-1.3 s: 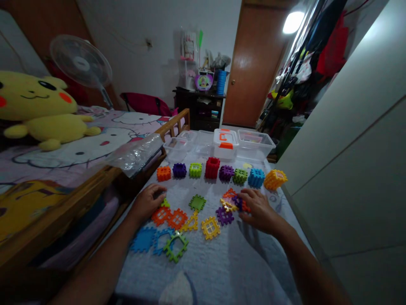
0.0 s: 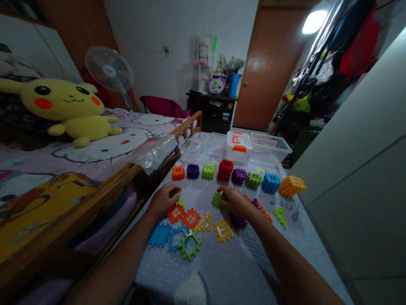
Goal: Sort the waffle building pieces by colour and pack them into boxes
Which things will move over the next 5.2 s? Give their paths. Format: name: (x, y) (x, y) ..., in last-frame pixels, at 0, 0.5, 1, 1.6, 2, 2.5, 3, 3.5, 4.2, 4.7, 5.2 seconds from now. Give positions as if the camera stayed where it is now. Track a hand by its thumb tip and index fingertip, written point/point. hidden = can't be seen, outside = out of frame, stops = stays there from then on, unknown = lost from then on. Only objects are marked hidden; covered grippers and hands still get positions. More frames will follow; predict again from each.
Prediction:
green solid square waffle piece: (218, 200) (220, 202) (255, 176) (251, 175) (252, 175) stops
orange square window waffle piece: (176, 213) (176, 213) (176, 213) (176, 213) (176, 213) (176, 213) (176, 213) (176, 213) (176, 213) (191, 216) (202, 204)
left hand: (180, 194)/(181, 193) (180, 194)/(181, 193) (181, 194)/(181, 192) (180, 194)/(181, 192) (180, 194)/(181, 192) (180, 194)/(181, 192) (181, 194)/(181, 193) (182, 198)/(182, 195) (183, 210)/(185, 202) (190, 225)/(193, 214) (199, 201)/(203, 202)
right hand: (222, 202)/(218, 192) (221, 208)/(223, 197) (257, 179)/(258, 172) (246, 183)/(244, 168) (239, 182)/(240, 174) (237, 180)/(239, 173) (258, 192)/(255, 185) (258, 214)/(249, 200) (257, 210)/(250, 201) (252, 210)/(247, 202) (253, 210)/(248, 201)

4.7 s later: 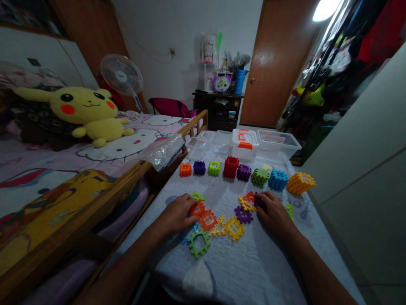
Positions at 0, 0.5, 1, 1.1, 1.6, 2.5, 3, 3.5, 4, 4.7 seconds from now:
orange square window waffle piece: (197, 208) (208, 197) (217, 200) (217, 200) (217, 200) (217, 200) (217, 200) (219, 202) (217, 201) (194, 176)
orange square window waffle piece: (207, 219) (207, 219) (207, 219) (207, 219) (207, 212) (201, 215) (216, 198) (219, 199) (217, 198) (193, 173)
left hand: (196, 218)/(199, 208) (205, 196)/(209, 197) (209, 207)/(215, 202) (209, 214)/(218, 209) (205, 210)/(204, 211) (196, 219)/(200, 217) (213, 207)/(218, 199) (213, 204)/(218, 202) (212, 204)/(216, 201) (193, 183)/(195, 174)

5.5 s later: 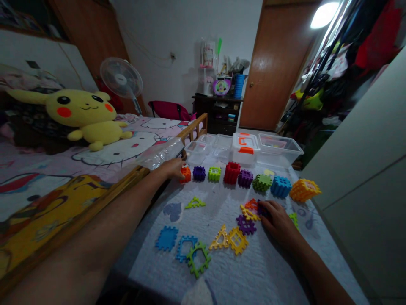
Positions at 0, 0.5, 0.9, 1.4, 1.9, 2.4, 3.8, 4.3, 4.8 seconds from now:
blue solid square waffle piece: (167, 238) (167, 238) (175, 244) (199, 220) (199, 217) (208, 215) (218, 211) (216, 214) (212, 214)
blue square frame waffle piece: (187, 248) (187, 248) (188, 246) (211, 235) (213, 230) (220, 216) (227, 222) (238, 219) (242, 215)
green square frame waffle piece: (199, 258) (199, 258) (199, 258) (206, 250) (211, 239) (218, 220) hidden (241, 212) (246, 215)
yellow triangle waffle piece: (221, 239) (221, 239) (221, 239) (224, 251) (224, 250) (234, 249) stops
yellow square window waffle piece: (237, 241) (237, 241) (237, 241) (239, 245) (240, 246) (255, 261) stops
left hand: (183, 178)/(185, 169) (166, 248)/(178, 217) (179, 268)/(187, 227) (201, 226)/(205, 209) (211, 261)/(205, 210) (210, 232)/(213, 204) (214, 209)/(221, 204) (213, 209)/(219, 205) (201, 192)/(204, 193)
right hand: (262, 214)/(256, 204) (262, 214)/(256, 204) (262, 214)/(256, 204) (262, 214)/(256, 204) (262, 214)/(257, 204) (263, 215)/(257, 204) (234, 224)/(227, 210) (244, 217)/(241, 218) (244, 223)/(243, 210)

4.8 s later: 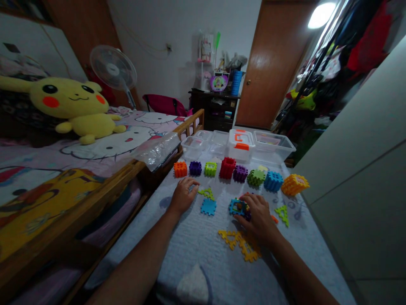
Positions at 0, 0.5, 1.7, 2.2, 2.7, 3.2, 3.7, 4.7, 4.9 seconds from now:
blue solid square waffle piece: (208, 207) (208, 207) (209, 212) (209, 213) (269, 173) (275, 174) stops
blue square frame waffle piece: (237, 208) (226, 208) (211, 211) (210, 211) (270, 171) (275, 173) stops
green square frame waffle piece: (240, 208) hidden (239, 206) (239, 206) (239, 206) (239, 206) (239, 206) (270, 193) (269, 196)
right hand: (238, 215)/(238, 203) (228, 213)/(226, 199) (209, 223)/(213, 208) (207, 222)/(210, 209) (265, 179)/(264, 168) (276, 180)/(273, 170) (275, 185)/(273, 172) (274, 193)/(272, 188) (272, 196)/(268, 191)

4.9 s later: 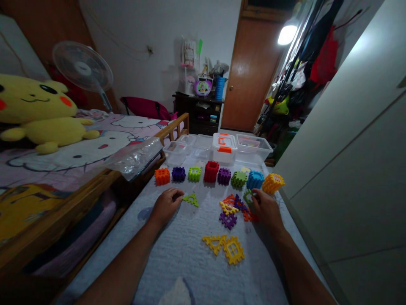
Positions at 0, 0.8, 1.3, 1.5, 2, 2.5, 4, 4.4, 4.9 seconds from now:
green square frame waffle piece: (249, 197) (242, 203) (245, 196) (244, 176) (241, 175) stops
dark purple triangle waffle piece: (239, 203) (239, 203) (239, 203) (239, 203) (239, 203) (239, 203) (240, 196) (233, 200) (231, 206)
yellow triangle waffle piece: (227, 208) (227, 208) (227, 208) (227, 208) (227, 208) (227, 208) (227, 208) (227, 208) (222, 217)
left hand: (182, 198)/(184, 197) (182, 198)/(184, 197) (182, 198)/(184, 197) (182, 198)/(184, 197) (181, 198)/(184, 196) (182, 198)/(184, 196) (182, 198)/(184, 197) (185, 197)/(187, 196) (215, 225)/(222, 221)
right hand: (253, 196)/(250, 192) (244, 202)/(244, 196) (244, 199)/(245, 188) (245, 182)/(245, 169) (243, 179)/(242, 166) (248, 225)/(243, 218) (243, 203)/(241, 202) (237, 209)/(235, 209) (236, 209)/(234, 214)

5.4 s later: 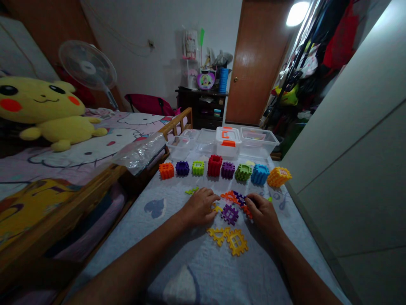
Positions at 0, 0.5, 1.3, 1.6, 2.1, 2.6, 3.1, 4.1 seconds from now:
purple square waffle piece: (230, 214) (230, 214) (230, 214) (230, 214) (229, 213) (230, 213) (231, 165) (228, 165)
dark purple triangle waffle piece: (240, 200) (228, 210) (180, 165) stops
yellow triangle waffle piece: (218, 208) (209, 208) stops
left hand: (214, 213)/(221, 202) (222, 205)/(225, 207) (175, 171)/(174, 173) (177, 167)/(176, 171) (179, 171)/(181, 176) (195, 185)/(195, 186) (190, 186)/(193, 185) (192, 194)/(197, 186)
right hand: (246, 199)/(243, 203) (236, 208)/(229, 207) (234, 212)/(231, 208) (236, 212)/(232, 209) (231, 216)/(231, 210) (230, 222)/(230, 209) (233, 172)/(233, 162) (251, 205)/(244, 199)

